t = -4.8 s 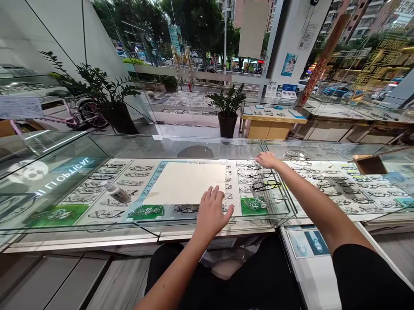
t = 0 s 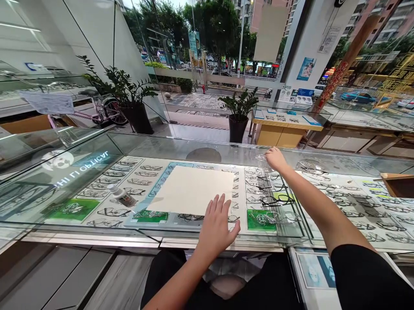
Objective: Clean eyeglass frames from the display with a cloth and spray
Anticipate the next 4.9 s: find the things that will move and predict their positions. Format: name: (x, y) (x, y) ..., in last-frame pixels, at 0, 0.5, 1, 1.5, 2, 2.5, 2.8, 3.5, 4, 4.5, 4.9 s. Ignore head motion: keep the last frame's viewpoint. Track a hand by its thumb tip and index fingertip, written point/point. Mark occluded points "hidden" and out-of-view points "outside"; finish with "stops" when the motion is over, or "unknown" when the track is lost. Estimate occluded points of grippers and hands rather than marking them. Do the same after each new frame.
thin pale-framed eyeglasses: hidden hidden hidden hidden (269, 176) (267, 175) (266, 173) (265, 167) (265, 165) stops
right hand: (267, 161)/(264, 159) (267, 159)/(267, 160) (268, 160)/(267, 161) (268, 160)/(267, 160) (278, 179)/(276, 177) (271, 180)/(269, 178) (269, 177)/(268, 176) (267, 172)/(267, 171) (268, 170)/(267, 164) (266, 167)/(265, 164) (265, 165)/(265, 165)

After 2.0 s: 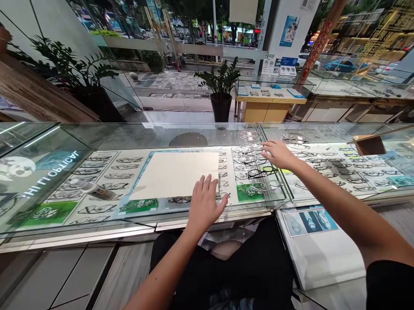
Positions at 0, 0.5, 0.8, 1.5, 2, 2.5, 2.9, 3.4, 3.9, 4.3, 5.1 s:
thin pale-framed eyeglasses: (252, 151) (251, 150) (250, 149) (249, 143) (248, 141) stops
black-framed eyeglasses: (257, 164) (257, 164) (257, 164) (257, 164) (257, 164) (257, 164) (257, 164) (257, 164) (257, 164) (256, 162) (252, 155)
right hand: (261, 153)/(259, 151) (255, 155)/(254, 153) (253, 152)/(252, 152) (251, 148)/(251, 147) (251, 146)/(251, 140) (250, 143)/(249, 140) (248, 141)/(249, 142) (248, 141)/(249, 142) (252, 153)/(252, 153) (250, 153)/(250, 153) (256, 158)/(255, 157)

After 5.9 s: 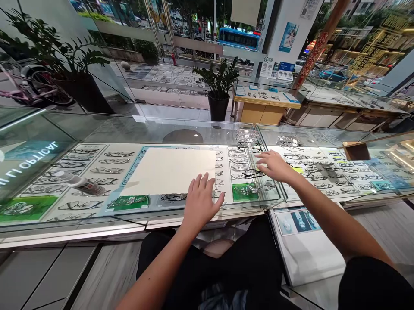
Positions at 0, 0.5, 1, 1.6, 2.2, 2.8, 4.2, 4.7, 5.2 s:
black-framed eyeglasses: (256, 173) (254, 167) (248, 155) stops
thin wire-framed eyeglasses: hidden hidden (258, 186) (260, 188) (251, 167) stops
thin metal-framed eyeglasses: (289, 142) (289, 142) (289, 142) (289, 142) (289, 142) (289, 142) (282, 139) (274, 139) (272, 138)
right hand: (256, 165)/(255, 167) (257, 171)/(255, 170) (253, 160)/(251, 159) (266, 195)/(258, 191) (253, 168)/(249, 164) (298, 151)/(295, 150) (287, 146)/(283, 145) (277, 143)/(273, 143) (291, 142)/(287, 140)

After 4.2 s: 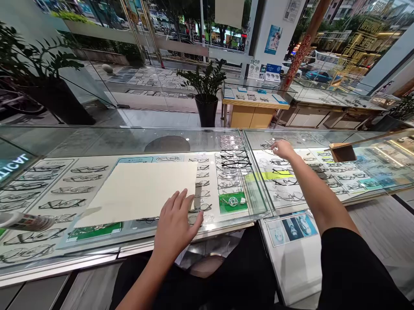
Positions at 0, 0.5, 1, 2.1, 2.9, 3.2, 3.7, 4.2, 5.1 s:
thin metal-framed eyeglasses: (270, 145) (261, 146) stops
thin dark-rimmed eyeglasses: hidden hidden hidden hidden hidden hidden (281, 162) (282, 163) (267, 157)
right hand: (275, 151)/(272, 150) (265, 149)/(261, 149) (279, 146)/(276, 144) (263, 144)/(259, 141) (266, 152)/(262, 149) (266, 155)/(262, 151) (282, 161)/(279, 161) (288, 167)/(286, 169) (276, 160)/(273, 159)

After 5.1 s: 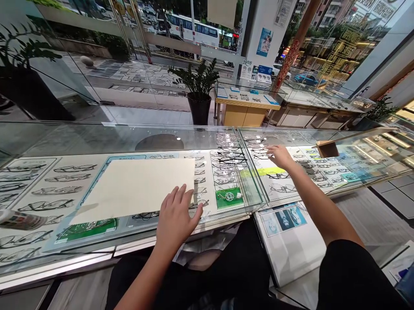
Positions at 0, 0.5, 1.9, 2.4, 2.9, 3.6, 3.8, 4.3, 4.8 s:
clear pinkish eyeglasses with tag: hidden (288, 181) (271, 164) (190, 144) (188, 155) (190, 157) (193, 158) (198, 156) (193, 150)
left hand: (200, 204)/(194, 192) (200, 204)/(195, 191) (189, 207)/(189, 200) (185, 149)/(187, 156) (186, 153)/(187, 160) (189, 155)/(190, 160) (185, 153)/(187, 157) (165, 145)/(168, 149) (186, 153)/(191, 153)
right hand: (269, 156)/(266, 155) (285, 188)/(284, 188) (264, 165)/(263, 168) (199, 143)/(194, 142) (200, 152)/(192, 149) (193, 152)/(196, 155) (196, 152)/(199, 155) (200, 154)/(203, 157) (197, 150)/(200, 152)

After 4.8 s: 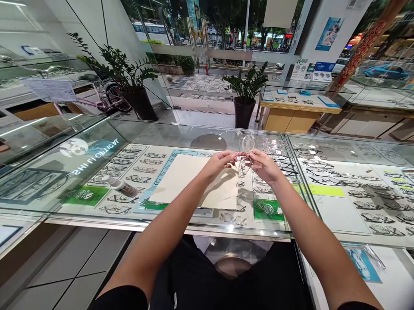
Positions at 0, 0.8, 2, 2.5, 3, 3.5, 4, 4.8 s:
small white spray bottle: (123, 187) (123, 187) (123, 187) (123, 187) (130, 164) (222, 146) (229, 157) (228, 148)
clear pinkish eyeglasses with tag: (245, 153) (253, 147) (265, 140) (265, 143) (270, 143) (259, 148) (241, 154) (252, 146)
left hand: (237, 155)/(240, 155) (235, 154)/(231, 158) (240, 212)/(236, 180) (127, 188)/(89, 183) (115, 150)/(138, 168) (217, 127)/(224, 154) (234, 145)/(229, 165) (235, 146)/(231, 158)
right hand: (249, 154)/(250, 156) (257, 149)/(256, 148) (266, 146)/(265, 146) (266, 152)/(267, 150) (269, 149)/(269, 147) (257, 150)/(262, 151) (242, 159)/(245, 162) (253, 150)/(256, 153)

